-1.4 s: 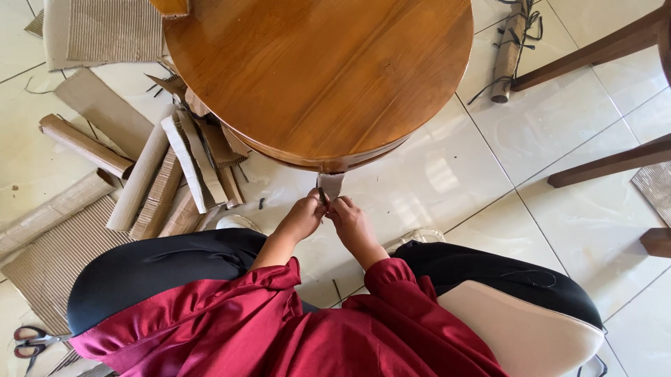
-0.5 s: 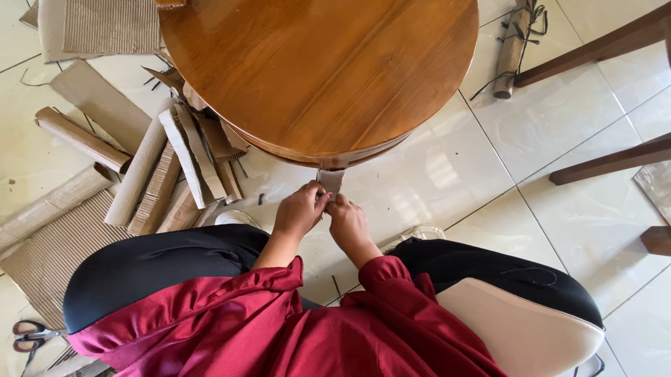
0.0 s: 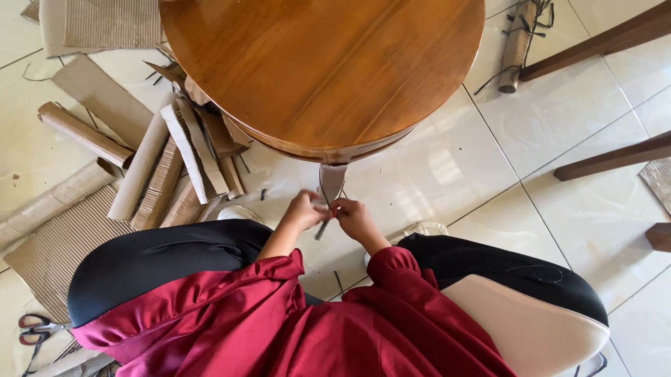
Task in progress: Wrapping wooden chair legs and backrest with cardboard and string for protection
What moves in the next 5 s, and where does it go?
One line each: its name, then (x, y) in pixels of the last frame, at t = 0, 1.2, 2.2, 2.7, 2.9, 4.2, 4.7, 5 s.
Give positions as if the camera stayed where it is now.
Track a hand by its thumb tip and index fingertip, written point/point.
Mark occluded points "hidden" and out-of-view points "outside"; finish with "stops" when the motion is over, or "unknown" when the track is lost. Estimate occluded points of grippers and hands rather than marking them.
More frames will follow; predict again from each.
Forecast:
short black plastic string: (328, 210) (333, 190) (339, 192) (346, 190) (346, 192) (355, 188) (363, 181) (360, 181)
left hand: (332, 213)/(319, 199) (309, 200)/(318, 203) (321, 208)/(327, 206) (338, 196)/(341, 199) (346, 190)/(345, 187) (355, 181)/(353, 180) (356, 184)/(355, 183) (354, 185)/(351, 186)
right hand: (335, 212)/(331, 211) (354, 186)/(354, 188) (357, 186)/(361, 190) (356, 184)/(361, 185) (358, 183)/(361, 185) (360, 191)/(363, 194) (359, 188)/(360, 186) (359, 185)/(360, 181)

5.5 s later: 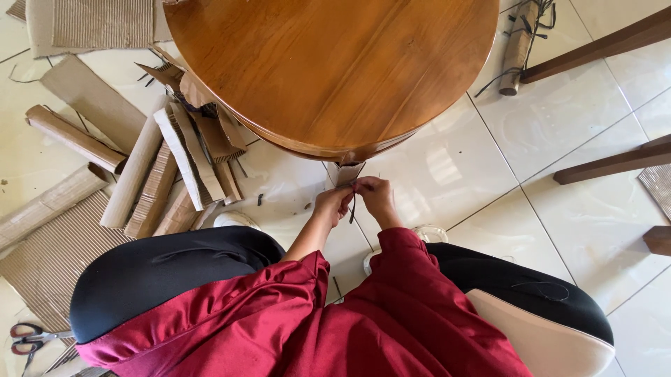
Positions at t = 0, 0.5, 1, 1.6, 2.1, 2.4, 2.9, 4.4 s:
right hand: (355, 188)/(356, 184) (353, 186)/(355, 181) (356, 183)/(358, 178) (354, 184)/(353, 185) (362, 194)/(363, 196) (362, 183)/(364, 184) (371, 173)/(368, 177) (376, 203)/(366, 207)

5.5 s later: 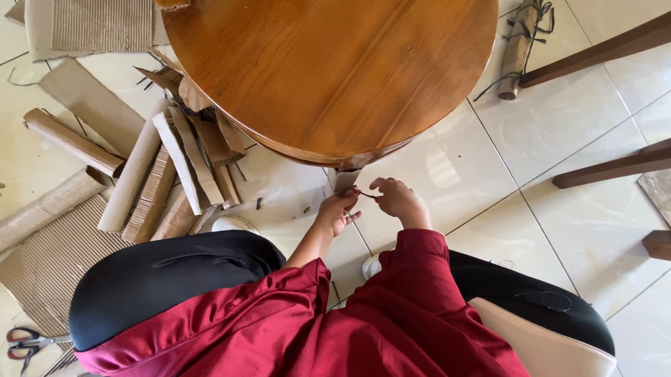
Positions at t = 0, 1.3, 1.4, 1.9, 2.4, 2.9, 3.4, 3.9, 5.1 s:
short black plastic string: (360, 193) (363, 207) stops
long black plastic string: hidden hidden hidden hidden outside outside (111, 263) (288, 207) (335, 168)
left hand: (358, 197)/(356, 190) (144, 333)/(136, 319) (180, 320)/(182, 307) (210, 336)/(189, 335) (209, 347)/(192, 357) outside (176, 303)/(183, 280) (291, 240)/(280, 234) (326, 152)/(331, 144)
right hand: (377, 199)/(372, 190) (209, 341)/(187, 305) (204, 376)/(184, 343) (200, 366)/(188, 334) unknown

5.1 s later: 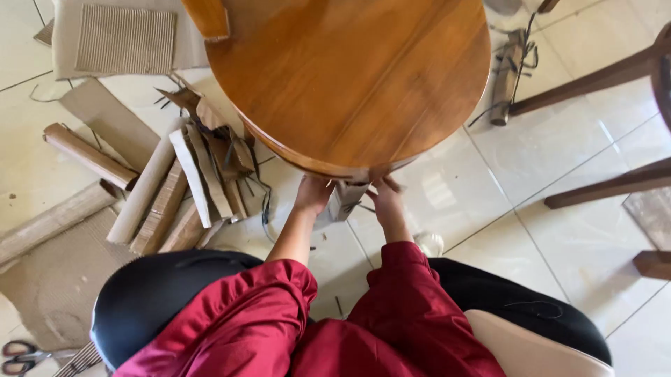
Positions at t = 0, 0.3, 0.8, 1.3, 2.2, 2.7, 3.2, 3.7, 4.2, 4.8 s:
long black plastic string: (330, 183) (332, 185) (338, 189) (344, 202) (362, 203) (359, 204) (358, 203) (356, 200) (360, 204) (356, 206)
left hand: (323, 168)/(327, 162) (329, 185)/(327, 179) (336, 186)/(337, 187) (349, 204)/(348, 201) (360, 206)/(363, 204) (356, 209)/(363, 210) (353, 211)/(361, 215) (358, 209)/(361, 216) (354, 207)/(352, 205) (349, 206)/(348, 202)
right hand: (375, 173)/(374, 172) (372, 187)/(371, 183) (363, 200)/(365, 187) (369, 211)/(366, 208) (369, 209)/(365, 208) (363, 199)/(363, 203) (364, 200)/(366, 196) (366, 198)/(366, 194) (378, 194)/(377, 193) (369, 190)/(372, 188)

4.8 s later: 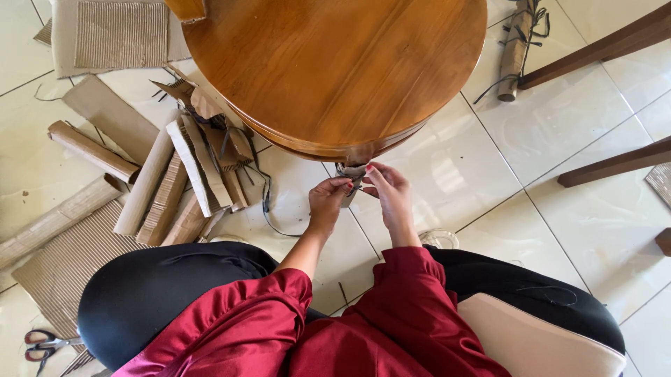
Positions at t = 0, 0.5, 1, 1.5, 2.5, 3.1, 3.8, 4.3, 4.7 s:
long black plastic string: (358, 184) (356, 179) (356, 185) (348, 185) (344, 185) (343, 193) (342, 188) stops
left hand: (351, 185)/(350, 181) (339, 177)/(341, 176) (340, 182)/(346, 185) (326, 166)/(327, 168) (332, 189)/(329, 176) (339, 190)/(332, 186) (345, 186)/(340, 188) (339, 184)/(335, 180) (338, 189)/(333, 173)
right hand: (369, 167)/(373, 165) (386, 176)/(379, 175) (386, 177)/(378, 170) (384, 178)/(377, 171) (369, 187)/(366, 183) (354, 198)/(350, 194) (342, 195)/(345, 194) (343, 190)/(350, 191) (346, 192)/(353, 190)

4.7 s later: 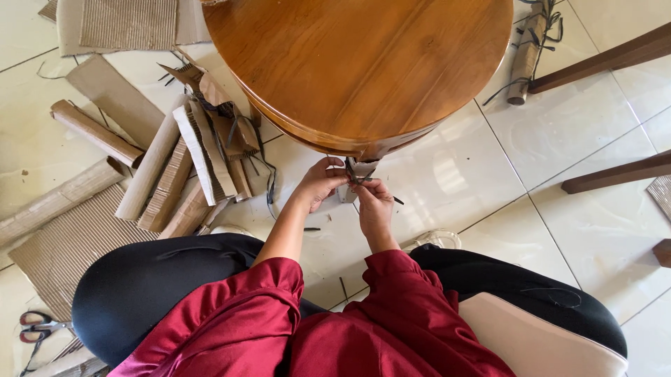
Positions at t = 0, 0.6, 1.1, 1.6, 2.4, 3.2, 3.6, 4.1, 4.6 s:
left hand: (347, 181)/(342, 166) (353, 176)/(350, 166) (349, 184)/(347, 176) (355, 180)/(345, 174) (351, 172)/(349, 169) (352, 177)/(352, 170) (361, 189)/(356, 174) (353, 179)/(350, 180) (349, 171)/(347, 172)
right hand: (355, 185)/(363, 183) (357, 186)/(361, 179) (383, 176)/(376, 175) (360, 183)/(357, 179) (357, 180)/(361, 176) (368, 178)/(369, 174) (366, 182)/(371, 174) (365, 178)/(364, 179) (356, 183)/(353, 187)

